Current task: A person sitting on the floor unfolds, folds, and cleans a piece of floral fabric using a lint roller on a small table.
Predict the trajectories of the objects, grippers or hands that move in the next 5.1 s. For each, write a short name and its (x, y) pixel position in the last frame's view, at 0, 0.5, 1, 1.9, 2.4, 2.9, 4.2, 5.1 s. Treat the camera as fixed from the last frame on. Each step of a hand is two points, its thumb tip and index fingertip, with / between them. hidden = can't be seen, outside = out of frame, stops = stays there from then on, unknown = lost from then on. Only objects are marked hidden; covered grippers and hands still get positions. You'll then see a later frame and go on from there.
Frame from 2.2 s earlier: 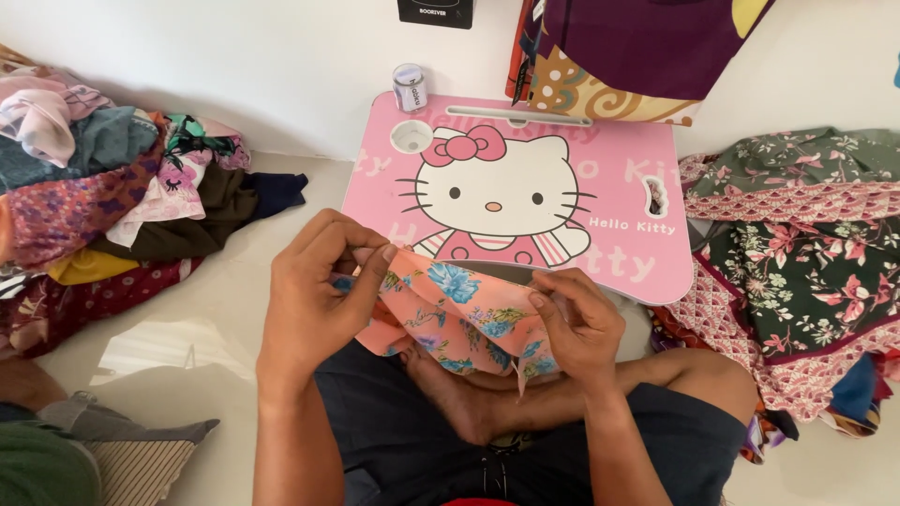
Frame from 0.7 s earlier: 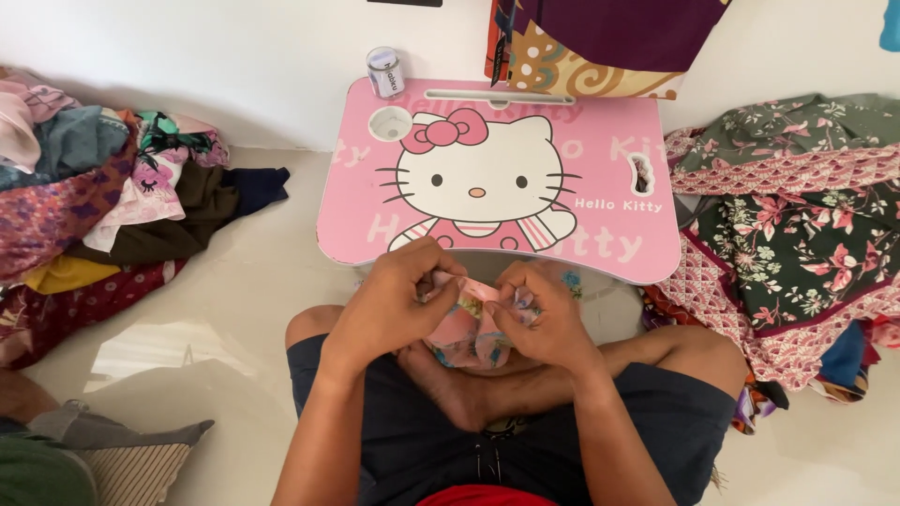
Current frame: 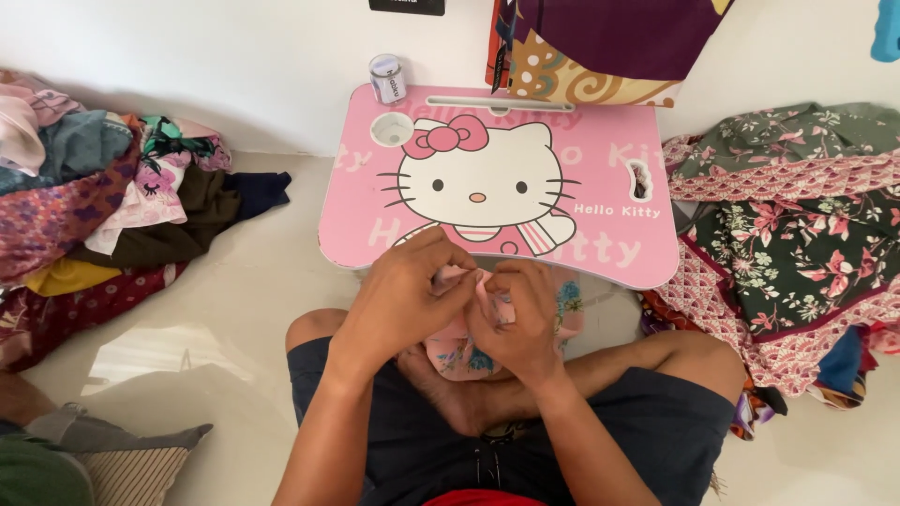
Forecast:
peach floral fabric: (464, 335) (466, 321) (460, 313) (467, 309) (455, 307) (448, 308) (438, 301) (487, 278)
left hand: (469, 283)/(469, 274) (448, 273)/(450, 267) (425, 265)/(429, 261) (402, 252)/(402, 250) (387, 245)/(384, 244) (378, 234)/(373, 234) (321, 223)/(318, 224) (419, 174)/(418, 174)
right hand: (479, 277)/(483, 290) (508, 280)/(501, 290) (524, 282)/(516, 276) (553, 291)/(555, 283) (553, 312)/(555, 304) (556, 314)/(556, 307) (606, 300)/(619, 290) (615, 233)/(607, 226)

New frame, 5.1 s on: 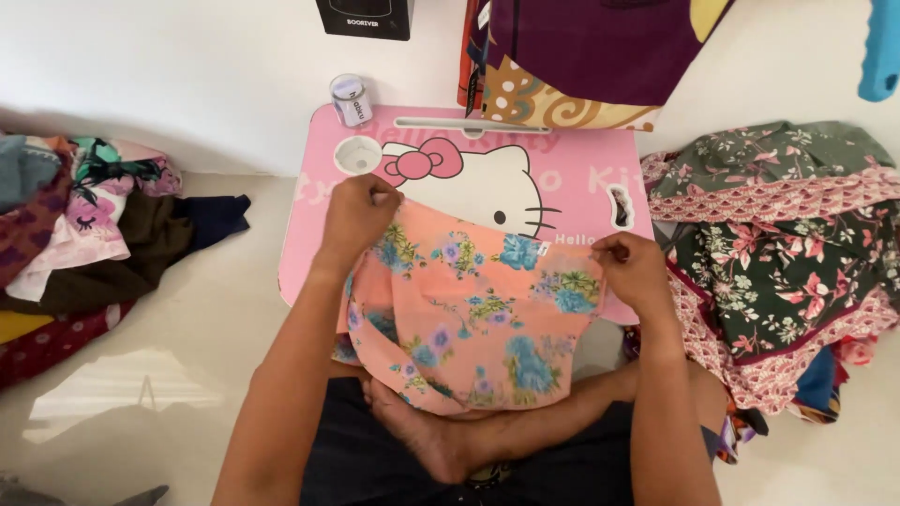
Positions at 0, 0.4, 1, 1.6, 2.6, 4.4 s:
peach floral fabric: (471, 309) (459, 296) (439, 308) (449, 338) (442, 344) (487, 321)
left hand: (394, 201)/(394, 199) (402, 208)/(399, 205) (363, 227)/(363, 201) (377, 261)/(380, 243) (361, 331)/(347, 309) (339, 68)/(339, 81)
right hand: (603, 257)/(595, 250) (581, 269)/(586, 254) (571, 274)/(582, 262) (562, 277)/(569, 266) (577, 314)/(583, 299) (849, 144)/(817, 120)

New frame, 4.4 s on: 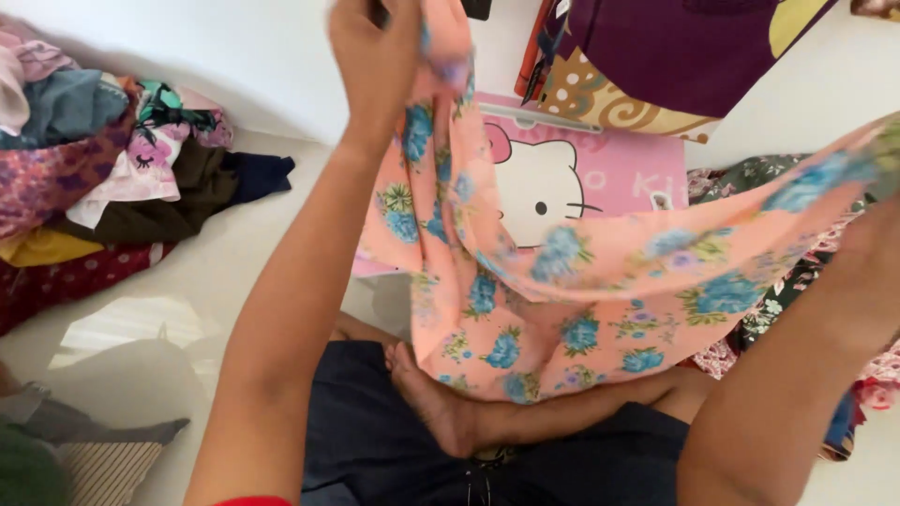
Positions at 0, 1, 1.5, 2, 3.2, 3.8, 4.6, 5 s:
peach floral fabric: (520, 295) (499, 242) (497, 243) (498, 242) (493, 242) (497, 247) (493, 249) (484, 220)
left hand: (422, 15)/(417, 30) (437, 180)/(449, 144) (430, 244)/(431, 235) (398, 229)/(395, 210) (402, 205)/(392, 196) (398, 201)/(392, 180) (413, 216)/(406, 200) (502, 238)/(502, 219)
right hand: outside/(884, 137) (548, 243)/(545, 237) (550, 242)/(545, 241) (548, 241)/(544, 240) (549, 241)/(549, 240) (549, 243)/(549, 240) (549, 240)/(551, 237) (534, 240)/(545, 234)

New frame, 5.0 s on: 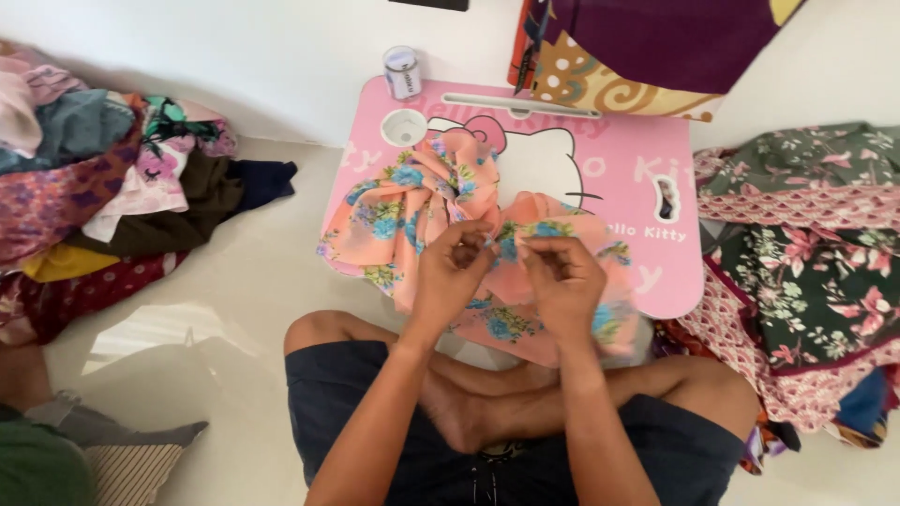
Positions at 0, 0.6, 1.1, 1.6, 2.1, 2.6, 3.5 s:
peach floral fabric: (471, 232) (474, 228) (469, 226) (471, 228) (473, 229) (538, 359) (535, 332)
left hand: (491, 249)/(490, 230) (508, 244)/(512, 236) (497, 246)/(510, 235) (508, 251)/(518, 243) (517, 242)/(488, 266) (403, 286)/(392, 282) (303, 289)/(332, 278)
right hand: (522, 249)/(532, 243) (527, 258)/(532, 243) (511, 263)/(527, 242) (526, 256)/(528, 249) (562, 292)/(566, 300) (752, 455)/(858, 457) (880, 278)/(881, 269)

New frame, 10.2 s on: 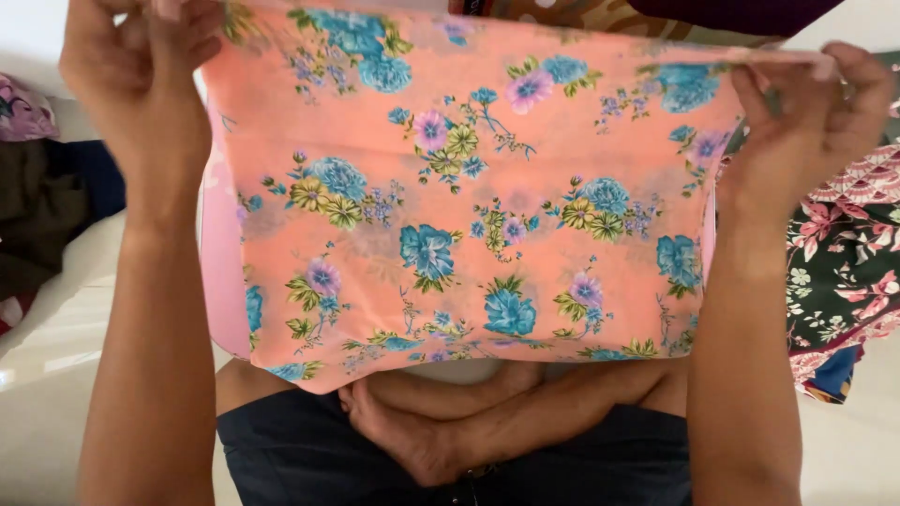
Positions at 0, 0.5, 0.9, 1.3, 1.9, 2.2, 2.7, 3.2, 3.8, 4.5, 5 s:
peach floral fabric: (464, 204) (481, 255) (482, 272) (483, 273) (475, 275) (478, 270) (478, 268) (481, 280) (473, 217) (451, 213) (458, 212)
left hand: (165, 12)/(153, 7) (232, 297)/(229, 288) (241, 328)/(241, 313) (252, 336)/(254, 325) (188, 220)/(190, 204) (170, 264)/(166, 246) (239, 320)/(241, 305) (247, 301)/(208, 280) (367, 170)/(312, 113) (280, 123)/(228, 85) (277, 119)/(258, 96)
right hand: (814, 72)/(835, 56) (745, 277)/(751, 265) (727, 297)/(729, 286) (712, 320)/(702, 299) (767, 196)/(762, 183) (781, 230)/(790, 227) (726, 295)/(726, 277) (709, 288)/(721, 266) (555, 173)/(582, 116) (585, 163)/(628, 106) (594, 158)/(634, 101)

